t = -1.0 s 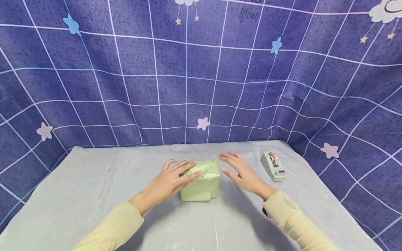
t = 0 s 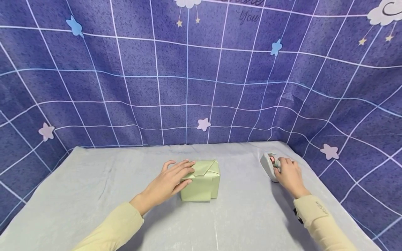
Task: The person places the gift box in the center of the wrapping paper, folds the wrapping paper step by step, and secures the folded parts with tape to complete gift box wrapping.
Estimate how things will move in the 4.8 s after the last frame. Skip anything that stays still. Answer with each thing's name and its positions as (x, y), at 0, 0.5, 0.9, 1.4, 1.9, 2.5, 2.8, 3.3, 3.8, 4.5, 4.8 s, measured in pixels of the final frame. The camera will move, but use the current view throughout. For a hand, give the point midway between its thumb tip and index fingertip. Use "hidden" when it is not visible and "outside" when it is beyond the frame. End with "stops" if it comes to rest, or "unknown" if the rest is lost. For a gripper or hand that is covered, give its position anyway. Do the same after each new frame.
strip of clear tape: hidden hidden hidden hidden (278, 162) (279, 163) (280, 163) (280, 166) (281, 169) (282, 172) (282, 173)
right hand: (273, 164) (275, 166) (277, 167) (278, 168) (278, 168) (278, 165) (279, 164) (281, 163) (284, 169) (283, 173) (282, 172)

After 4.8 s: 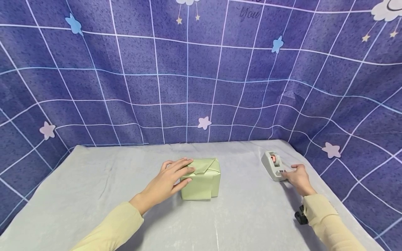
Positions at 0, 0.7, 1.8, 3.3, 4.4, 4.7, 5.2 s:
strip of clear tape: (283, 172) (277, 162) (207, 170) (200, 172) stops
right hand: (283, 171) (275, 156) (213, 160) (201, 168) (198, 170) (197, 176) (202, 164)

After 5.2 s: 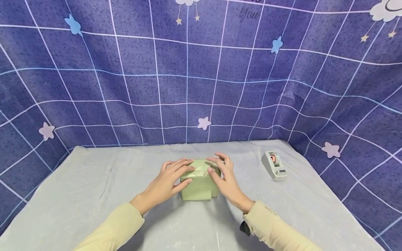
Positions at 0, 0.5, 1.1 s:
left hand: (189, 175) (187, 161) (183, 173)
right hand: (202, 164) (210, 160) (211, 169)

